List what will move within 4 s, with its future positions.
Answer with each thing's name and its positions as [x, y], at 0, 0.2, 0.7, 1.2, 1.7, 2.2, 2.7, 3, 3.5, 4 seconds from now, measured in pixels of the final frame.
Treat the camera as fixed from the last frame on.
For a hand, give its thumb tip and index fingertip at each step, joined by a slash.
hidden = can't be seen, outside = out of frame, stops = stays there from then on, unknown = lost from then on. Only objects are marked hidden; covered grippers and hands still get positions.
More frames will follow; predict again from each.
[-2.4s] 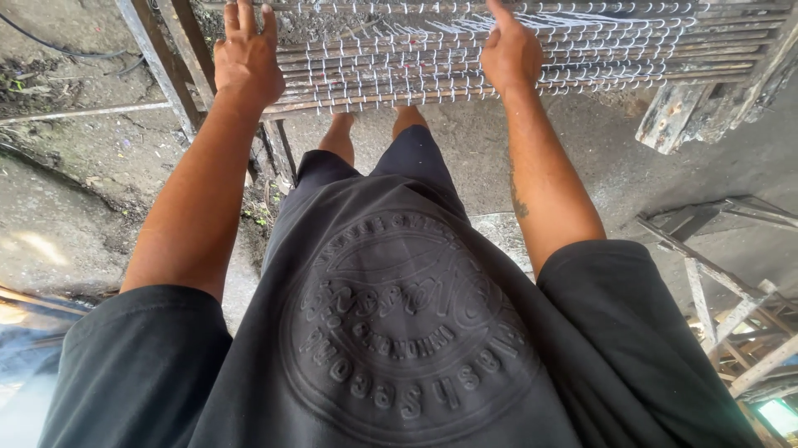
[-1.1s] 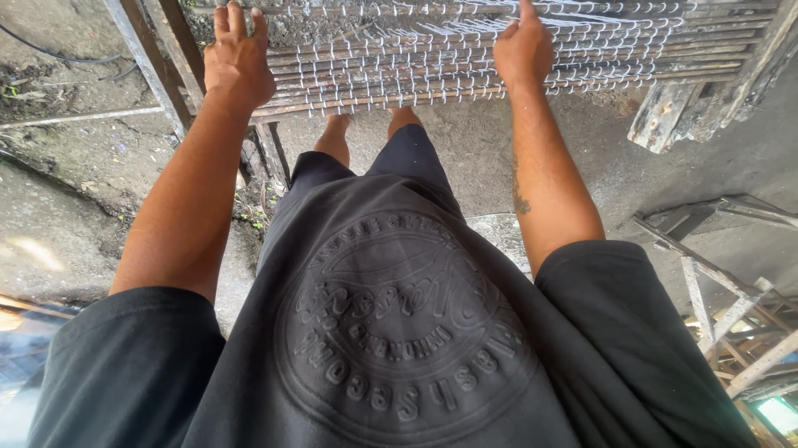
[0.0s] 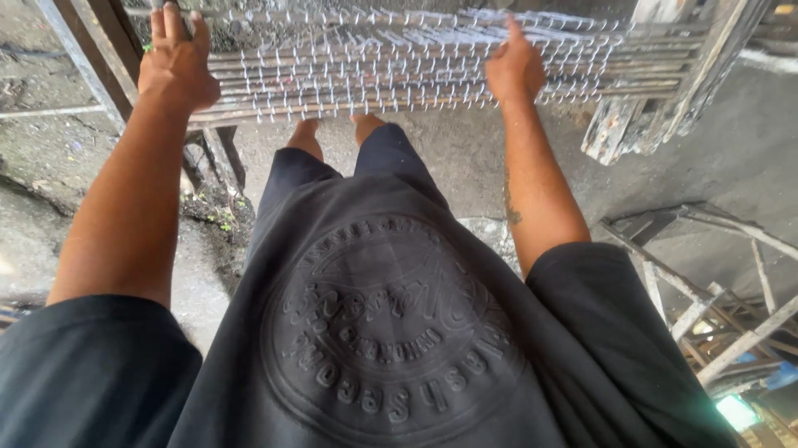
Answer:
wooden rod with white strings: [418, 19] [409, 30] [414, 30] [411, 29] [410, 30] [408, 30] [403, 30] [404, 29] [401, 30] [393, 28]
left hand: [188, 90]/[200, 19] [192, 94]/[205, 23] [204, 96]/[214, 27] [207, 97]/[216, 27] [209, 97]/[216, 28] [211, 97]/[214, 28] [210, 97]/[215, 26] [210, 97]/[212, 27] [208, 96]/[211, 25] [207, 95]/[203, 27]
right hand: [502, 58]/[507, 23] [497, 54]/[498, 16] [515, 51]/[524, 18] [525, 59]/[531, 25] [541, 56]/[549, 20] [550, 54]/[554, 20] [568, 58]/[584, 24] [582, 59]/[597, 23] [590, 67]/[606, 25] [613, 58]/[625, 21]

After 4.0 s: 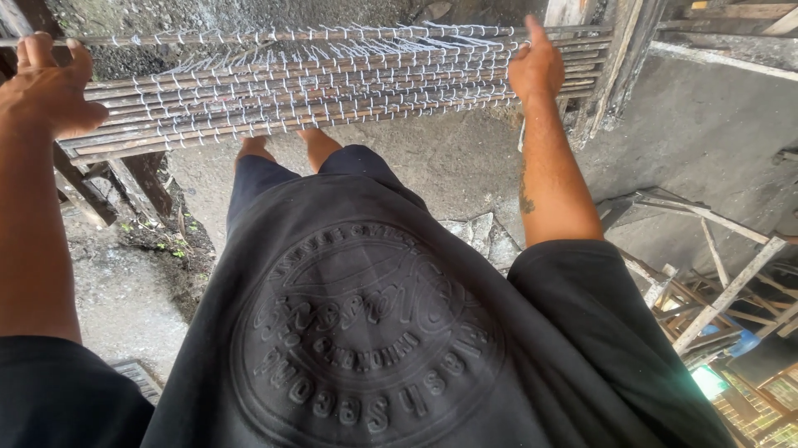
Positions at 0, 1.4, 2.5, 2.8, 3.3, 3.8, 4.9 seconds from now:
wooden rod with white strings: [305, 35] [301, 33] [349, 59] stops
left hand: [94, 118]/[81, 44] [95, 113]/[75, 42] outside outside outside outside outside
right hand: [527, 55]/[534, 18] [511, 43]/[504, 9] [464, 194]/[460, 181] [418, 239]/[417, 230] [400, 209]/[400, 194] [379, 193]/[379, 178] outside

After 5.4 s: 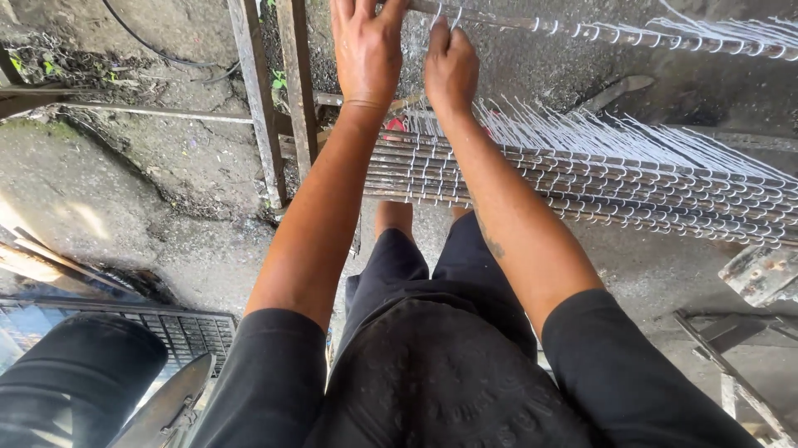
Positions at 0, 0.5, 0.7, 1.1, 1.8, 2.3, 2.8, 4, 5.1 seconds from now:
wooden rod with white strings: [636, 37] [661, 46] [657, 47] [644, 43] [663, 51] [647, 57] [647, 57] [643, 57] [636, 56]
left hand: [378, 16]/outside [404, 3]/outside outside outside/[402, 7] outside/[403, 5] [385, 4]/[396, 17] [375, 11]/[394, 18] [389, 9]/outside [390, 14]/[396, 10]
right hand: [442, 20]/[434, 55] [526, 52]/[532, 40] [513, 34]/[500, 27] [486, 36]/[475, 53] [543, 55]/[553, 48] [512, 46]/[501, 62] [513, 39]/[501, 52] [553, 43]/[536, 60] [576, 65]/[564, 72]

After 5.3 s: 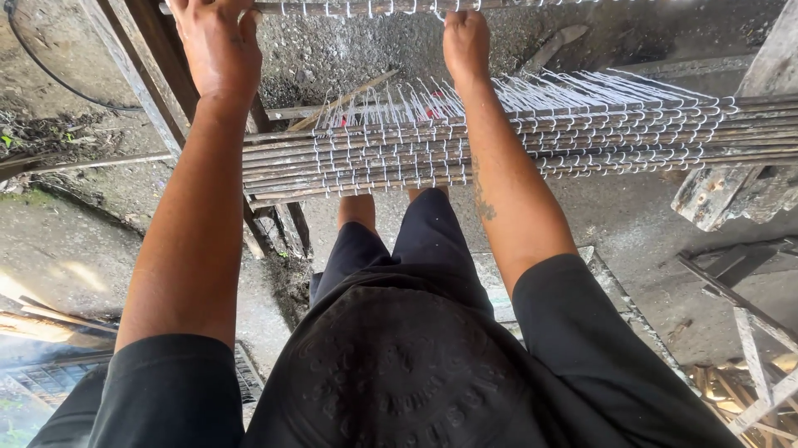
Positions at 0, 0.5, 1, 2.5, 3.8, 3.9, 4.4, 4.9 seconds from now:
wooden rod with white strings: [499, 3] [497, 4] [493, 7] [490, 6] [515, 48] [515, 61] [514, 81] [511, 76]
left hand: [247, 15]/[251, 11] [248, 14]/[247, 5] [246, 16]/outside [241, 18]/[246, 10] [263, 56]/[266, 50] [271, 67]/[273, 61] [277, 123]/[270, 93] [276, 144]/[279, 95]
right hand: [454, 18]/[453, 32] [535, 11]/[521, 12] [495, 22]/[487, 36] [542, 16]/[536, 36] [636, 165]/[635, 153] [636, 180]/[633, 169] [611, 123]/[620, 93] [591, 98]/[603, 58]

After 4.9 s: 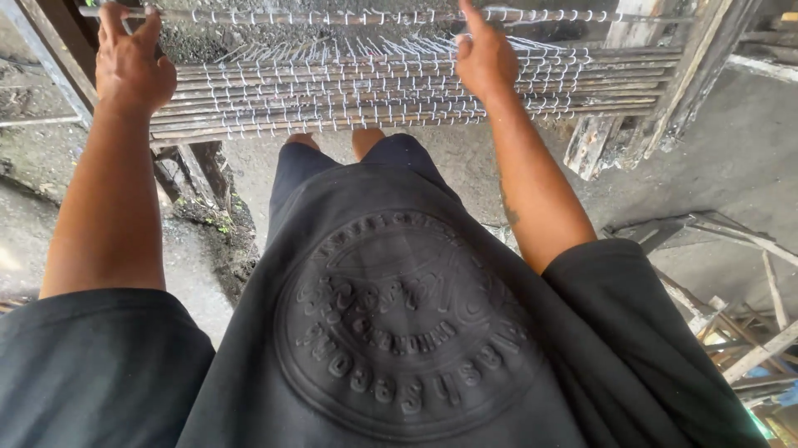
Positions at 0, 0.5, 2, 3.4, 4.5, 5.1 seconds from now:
wooden rod with white strings: [393, 17] [389, 28] [382, 31] [380, 30] stops
left hand: [155, 68]/[155, 17] [142, 81]/[163, 16] [150, 93]/[165, 15] [155, 91]/[163, 13] [160, 89]/[164, 13] [164, 93]/[163, 14]
right hand: [463, 41]/[469, 2] [477, 36]/[483, 4] [473, 50]/[471, 19] [527, 51]/[532, 14] [508, 54]/[501, 20] [551, 59]/[561, 25]

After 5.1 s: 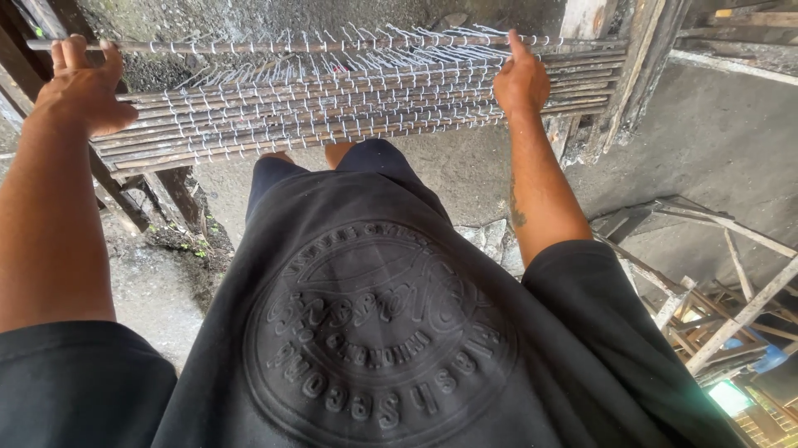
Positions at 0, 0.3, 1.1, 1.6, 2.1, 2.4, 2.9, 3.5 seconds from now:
right hand: [508, 63]/[514, 30] [500, 63]/[497, 28] [494, 62]/[486, 30] [523, 58]/[533, 30] [532, 63]/[537, 29] [540, 64]/[543, 32] [562, 60]/[567, 28] [545, 65]/[544, 31]

